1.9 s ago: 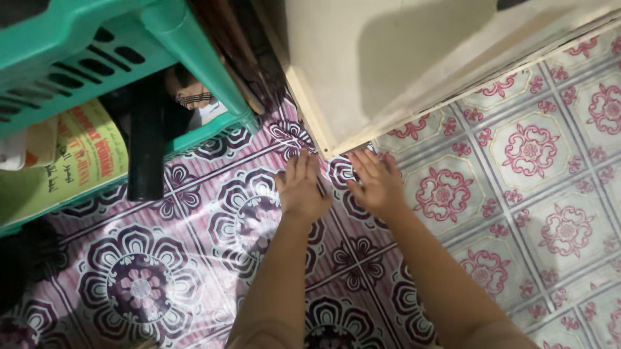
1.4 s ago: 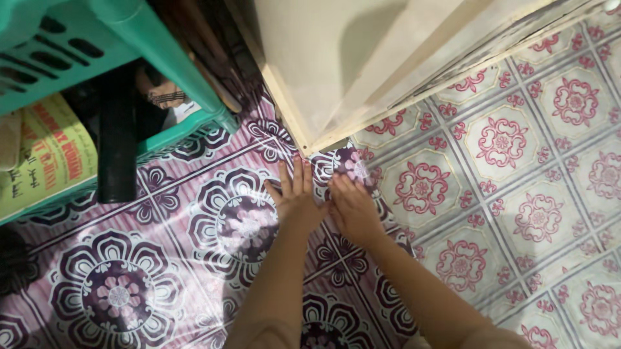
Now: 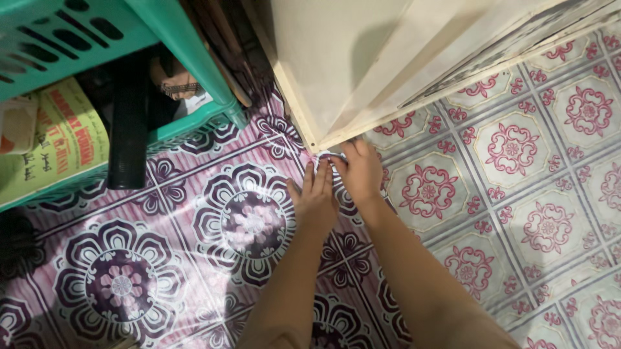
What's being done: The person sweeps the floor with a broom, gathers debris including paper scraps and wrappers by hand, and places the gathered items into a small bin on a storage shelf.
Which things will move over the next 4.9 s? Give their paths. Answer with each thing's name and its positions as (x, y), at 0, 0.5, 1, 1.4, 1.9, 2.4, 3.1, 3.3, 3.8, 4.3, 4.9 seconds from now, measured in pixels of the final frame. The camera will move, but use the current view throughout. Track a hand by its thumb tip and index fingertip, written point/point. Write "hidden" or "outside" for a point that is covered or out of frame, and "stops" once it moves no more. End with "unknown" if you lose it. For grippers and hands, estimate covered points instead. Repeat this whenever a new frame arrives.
left hand: (333, 199)/(327, 168) (339, 197)/(330, 162) (344, 203)/(330, 159) (347, 203)/(337, 159) (359, 202)/(342, 159) (353, 209)/(334, 157) (349, 202)/(349, 172) (341, 199)/(332, 167) (315, 206)/(305, 174) (126, 337)/(22, 322) unknown
right hand: (334, 160)/(340, 147) (340, 149)/(341, 145) (346, 166)/(340, 151) (345, 166)/(346, 146) (353, 165)/(352, 145) (368, 155)/(364, 140) (350, 194)/(362, 168) (345, 194)/(357, 168) (318, 203)/(315, 176) outside/(77, 343) unknown

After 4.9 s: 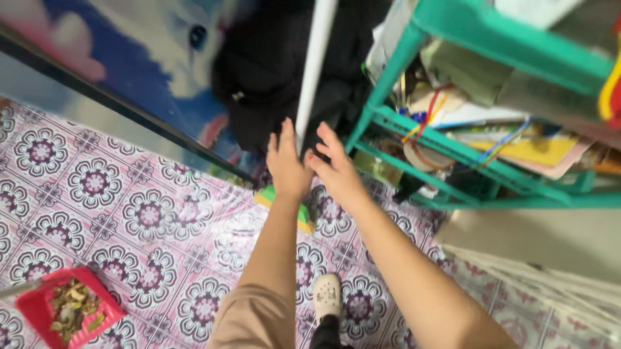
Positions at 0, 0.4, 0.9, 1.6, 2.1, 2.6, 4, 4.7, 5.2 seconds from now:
broom with white handle and green-yellow head: (310, 87) (321, 109) (431, 244) (460, 255) (441, 283) (546, 326) outside (273, 281) (249, 192)
left hand: (311, 153)/(285, 120) (320, 160)/(303, 135) (390, 240)/(384, 223) (420, 240)/(411, 222) (397, 273)/(394, 259) (491, 309)/(483, 283) (348, 311)/(342, 296) (300, 249)/(293, 229) (282, 190)/(273, 181)
right hand: (310, 159)/(323, 123) (308, 128)/(309, 111) (471, 227)/(459, 223) (459, 260)/(446, 272) (451, 284)/(439, 293) (547, 321)/(530, 316) outside (201, 321)/(219, 316) (172, 208)/(207, 210)

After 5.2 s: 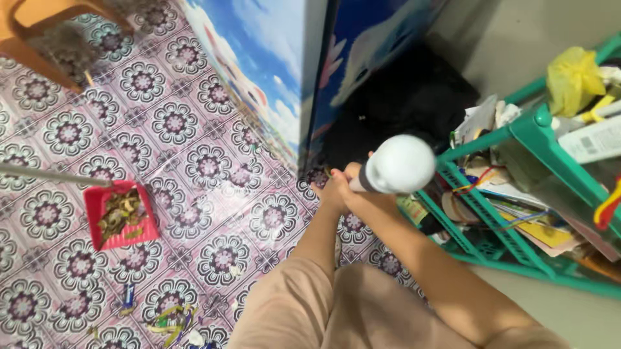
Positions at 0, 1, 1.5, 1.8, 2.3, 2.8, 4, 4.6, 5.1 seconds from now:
broom with white handle and green-yellow head: (351, 183) (321, 193) (330, 207) (335, 197) (376, 199) (345, 194) (224, 258) (251, 335) outside
left hand: (352, 191)/(345, 181) (330, 203)/(327, 184) (323, 217)/(325, 207) (339, 198)/(341, 193) (370, 208)/(370, 194) (345, 199)/(338, 192) (234, 244)/(230, 249) (268, 318)/(268, 326) (208, 342)/(217, 334)
right hand: (333, 176)/(350, 185) (295, 182)/(296, 184) (303, 208)/(315, 213) (316, 195)/(332, 200) (377, 182)/(383, 195) (348, 177)/(352, 189) (201, 270)/(211, 267) outside/(232, 348) outside

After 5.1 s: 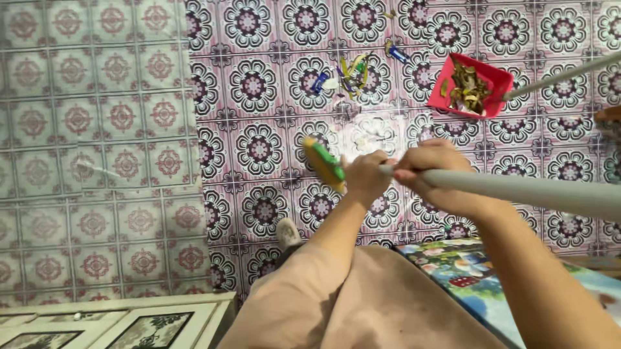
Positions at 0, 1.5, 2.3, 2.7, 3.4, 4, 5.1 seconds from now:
broom with white handle and green-yellow head: (390, 172) (327, 158) (388, 123) (388, 141) (303, 124) (290, 43) (345, 1)
left hand: (394, 159)/(388, 163) (318, 160)/(312, 156) (375, 122)/(368, 127) (375, 144)/(365, 144) (292, 139)/(284, 137) (290, 63)/(284, 74) (334, 33)/(330, 32)
right hand: (396, 176)/(405, 176) (328, 163)/(337, 157) (399, 113)/(408, 116) (408, 132)/(416, 132) (311, 113)/(315, 115) outside/(292, 9) outside

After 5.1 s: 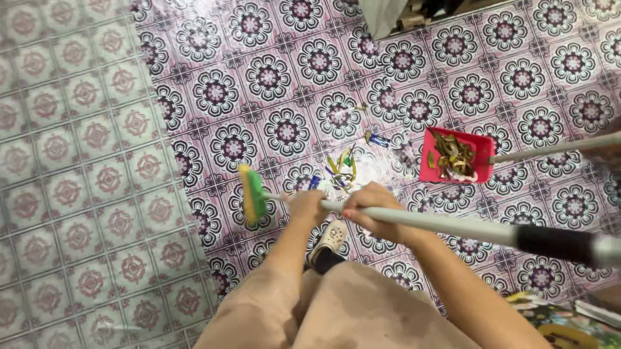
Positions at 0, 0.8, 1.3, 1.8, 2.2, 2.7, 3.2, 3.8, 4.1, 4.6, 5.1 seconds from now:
broom with white handle and green-yellow head: (335, 207) (286, 169) (284, 128) (258, 132) (291, 85) (340, 82) (388, 27) outside outside (411, 47) (408, 89)
left hand: (328, 207)/(323, 205) (285, 175)/(282, 167) (289, 137)/(286, 138) (272, 139)/(269, 134) (297, 101)/(301, 95) (336, 101)/(337, 101) (368, 51)/(371, 50) (398, 28)/(400, 28) outside (394, 78)/(402, 76) (393, 107)/(399, 107)
right hand: (345, 216)/(352, 216) (290, 171)/(294, 172) (270, 105)/(276, 117) (241, 119)/(246, 121) (275, 53)/(286, 67) (340, 57)/(346, 61) outside/(403, 2) outside outside (432, 0)/(429, 8) (454, 64)/(438, 70)

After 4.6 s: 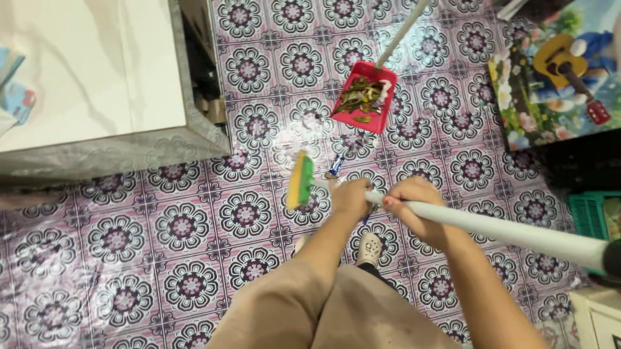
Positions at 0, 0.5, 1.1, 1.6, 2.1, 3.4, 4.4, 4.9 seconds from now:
broom with white handle and green-yellow head: (376, 198) (421, 209) (508, 222) (517, 212) (490, 214) (469, 341) (473, 166) (454, 157)
dark blue wrapper: (367, 215) hidden hidden (369, 182) (360, 170) stops
bunch of yellow-green scraps: hidden hidden (378, 194) (382, 180) (362, 162) stops
left hand: (370, 199)/(369, 190) (401, 206)/(400, 199) (480, 225)/(478, 215) (482, 209)/(481, 201) (468, 210)/(466, 200) (441, 331)/(450, 319) (453, 178)/(462, 170) (441, 183)/(453, 179)
right hand: (387, 202)/(390, 203) (463, 196)/(455, 206) (586, 201)/(576, 221) (599, 223)/(590, 227) (544, 227)/(539, 231) outside (480, 144)/(495, 158) (464, 128)/(473, 141)

